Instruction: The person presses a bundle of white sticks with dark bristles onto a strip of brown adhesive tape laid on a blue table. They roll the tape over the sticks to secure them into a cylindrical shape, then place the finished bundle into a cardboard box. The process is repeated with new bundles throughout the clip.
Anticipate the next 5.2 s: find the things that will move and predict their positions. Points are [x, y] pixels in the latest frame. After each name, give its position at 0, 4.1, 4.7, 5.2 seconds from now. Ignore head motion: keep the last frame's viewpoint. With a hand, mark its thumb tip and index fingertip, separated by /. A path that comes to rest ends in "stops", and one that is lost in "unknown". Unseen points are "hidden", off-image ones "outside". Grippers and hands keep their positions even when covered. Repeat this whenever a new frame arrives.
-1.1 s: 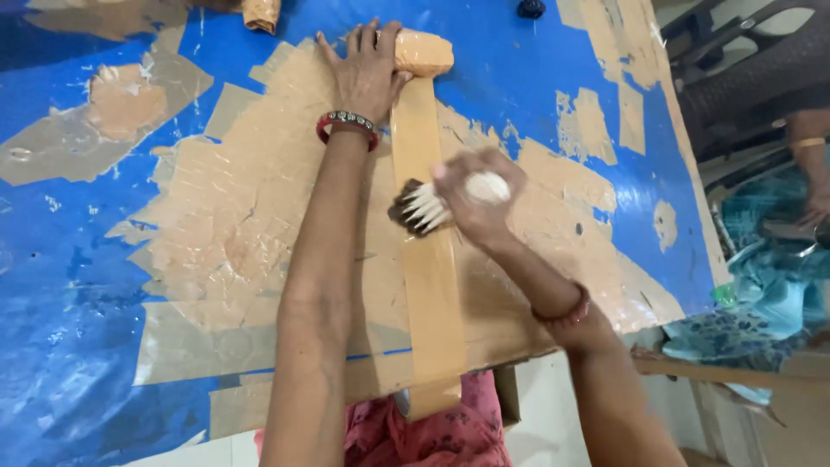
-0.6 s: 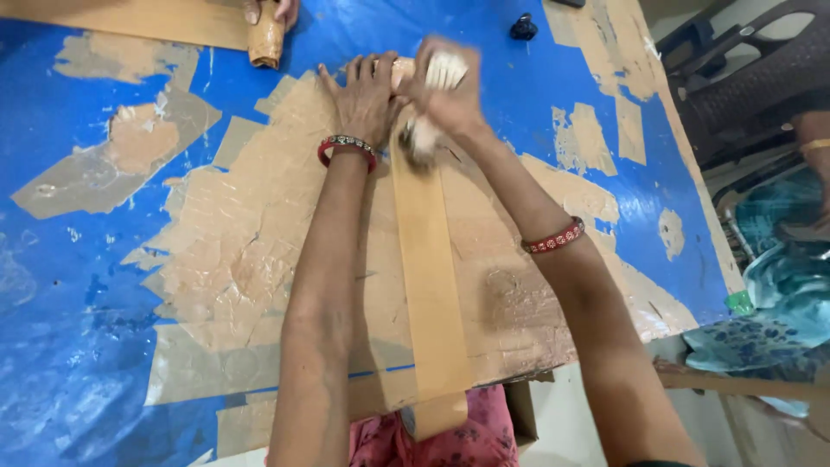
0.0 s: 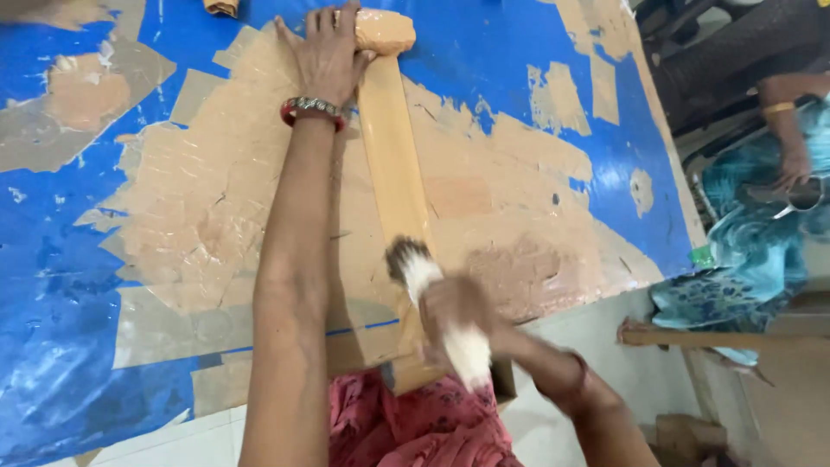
bundle of white-handled brushes with dark bristles: [438, 309] [370, 108] [575, 381] [479, 140]
left hand: [371, 55]/[356, 4] [368, 58]/[347, 28] [371, 47]/[345, 41] [363, 63]/[338, 15]
right hand: [431, 321]/[448, 314] [342, 117]/[354, 93] [543, 413]/[536, 376] [458, 149]/[473, 133]

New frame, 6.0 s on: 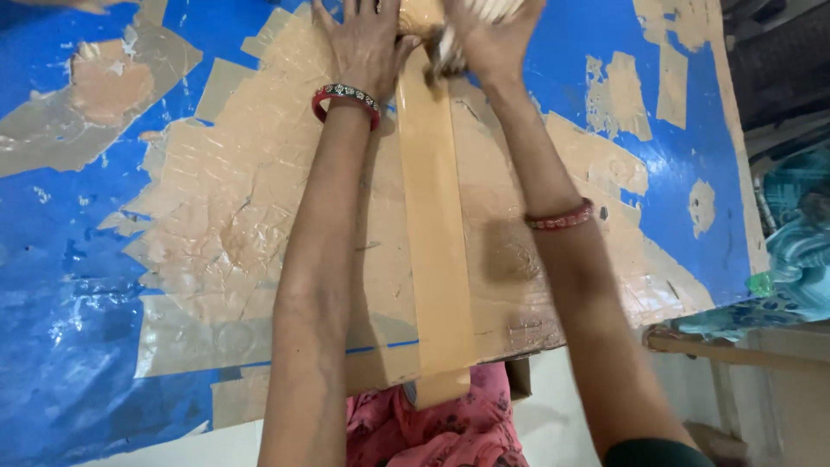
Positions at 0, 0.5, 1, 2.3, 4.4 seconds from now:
bundle of white-handled brushes with dark bristles: [469, 26] [470, 48] [473, 206] [648, 182] [620, 183]
right hand: outside [460, 13]/[481, 5] [490, 158]/[521, 156] [572, 165]/[597, 158] unknown

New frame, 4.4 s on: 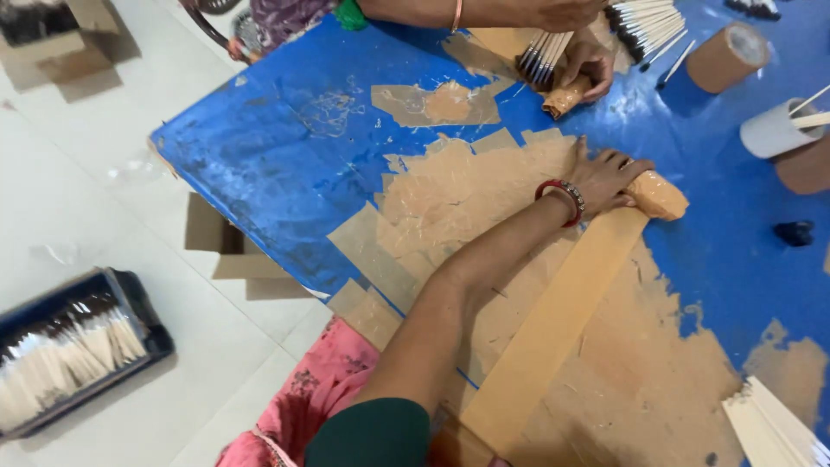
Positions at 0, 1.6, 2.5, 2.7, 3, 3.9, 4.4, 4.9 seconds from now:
left hand: [633, 202]/[649, 164] [624, 197]/[645, 158] [631, 224]/[655, 181] [628, 212]/[646, 172] stops

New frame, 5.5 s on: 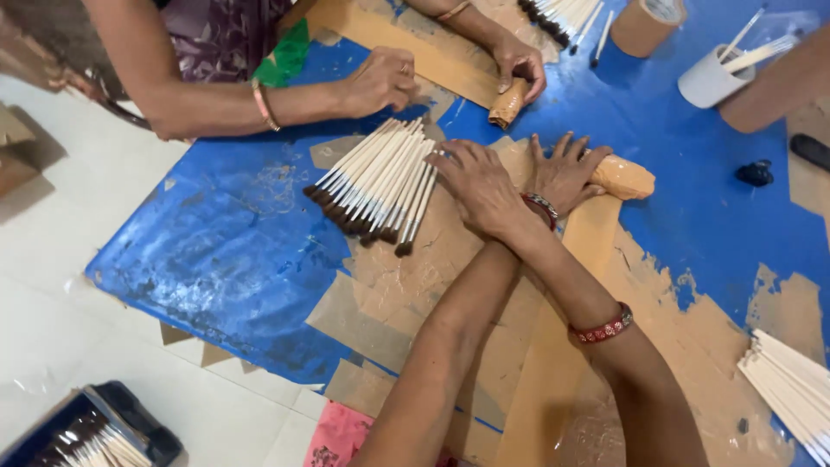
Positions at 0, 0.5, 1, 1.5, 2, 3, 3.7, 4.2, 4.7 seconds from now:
bundle of white-handled brushes with dark bristles: [379, 182] [360, 186] [416, 216] [826, 347] [757, 345] [768, 353] [695, 300] [654, 237] [651, 226]
left hand: [598, 190]/[607, 148] [597, 185]/[602, 144] [602, 185]/[605, 144] [606, 209]/[610, 167] stops
right hand: [454, 186]/[429, 154] [374, 172]/[340, 154] [443, 212]/[429, 193] [709, 330]/[738, 311] [651, 339]/[672, 327] [654, 328]/[665, 328] [696, 328]/[699, 300] [686, 253]/[686, 210] [653, 177]/[669, 200]

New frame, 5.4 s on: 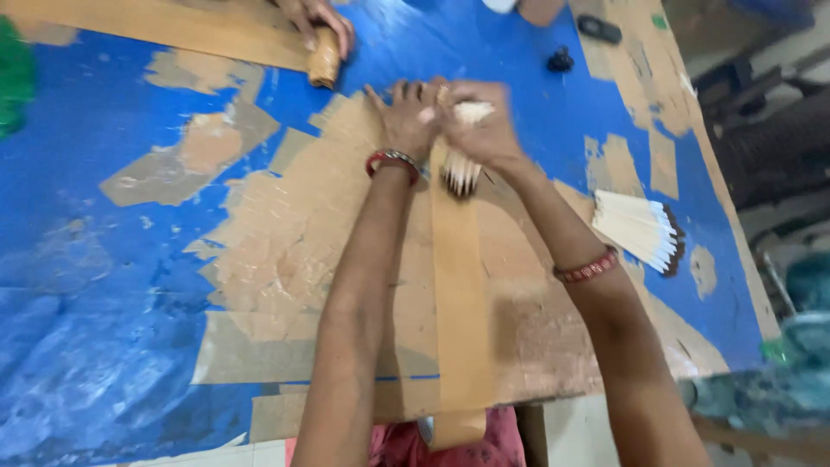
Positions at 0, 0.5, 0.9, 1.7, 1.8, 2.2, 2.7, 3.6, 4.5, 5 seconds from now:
bundle of white-handled brushes with dark bristles: [466, 149] [497, 221] [564, 415] [481, 215] [468, 197] [467, 136] [505, 355] [491, 285] [482, 190] [571, 461]
left hand: [442, 118]/[436, 75] [444, 127]/[436, 85] [441, 129]/[434, 88] [445, 126]/[435, 85] [445, 127]/[436, 86] [441, 121]/[435, 82] [438, 126]/[430, 85] [441, 132]/[438, 91] [439, 131]/[431, 90] [442, 126]/[427, 98]
right hand: [442, 109]/[455, 113] [529, 203]/[535, 202] [513, 437]/[540, 437] [464, 189]/[486, 200] [448, 156]/[471, 166] [450, 102]/[465, 107] [495, 351]/[516, 366] [485, 259]/[505, 274] [457, 207]/[468, 204] outside

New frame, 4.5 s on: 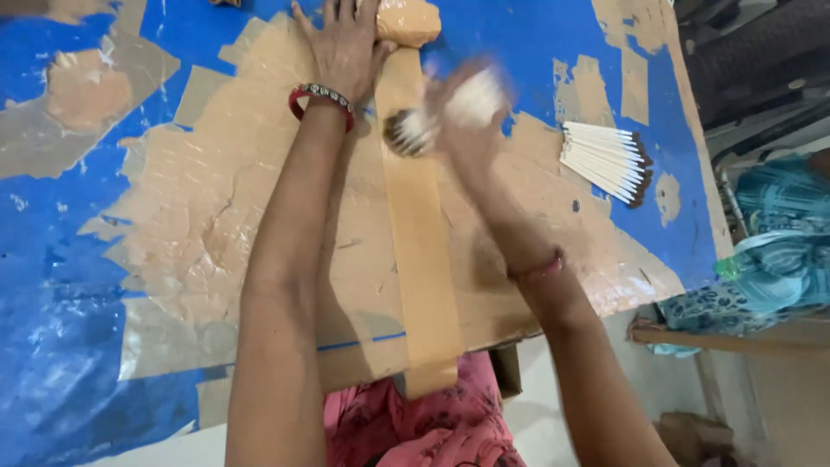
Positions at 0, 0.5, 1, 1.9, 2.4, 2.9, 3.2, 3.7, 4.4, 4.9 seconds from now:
bundle of white-handled brushes with dark bristles: [444, 114] [544, 389] [456, 241] [429, 70] [510, 406] [397, 268] [460, 362] [363, 228] [418, 102] [547, 398]
left hand: [391, 47]/outside [395, 42]/[374, 6] [392, 43]/outside [389, 39]/outside [398, 47]/[378, 22] [390, 45]/[370, 24] [394, 49]/[374, 22] [393, 48]/[368, 17] [390, 52]/[364, 24] [387, 47]/[364, 8]
right hand: [416, 136]/[429, 133] [517, 405]/[546, 420] [442, 245]/[457, 253] [419, 43]/[439, 32] [497, 423]/[526, 429] [363, 273]/[364, 244] [423, 372]/[427, 355] [345, 261]/[333, 234] [387, 78]/[406, 63] [527, 430]/[548, 418]

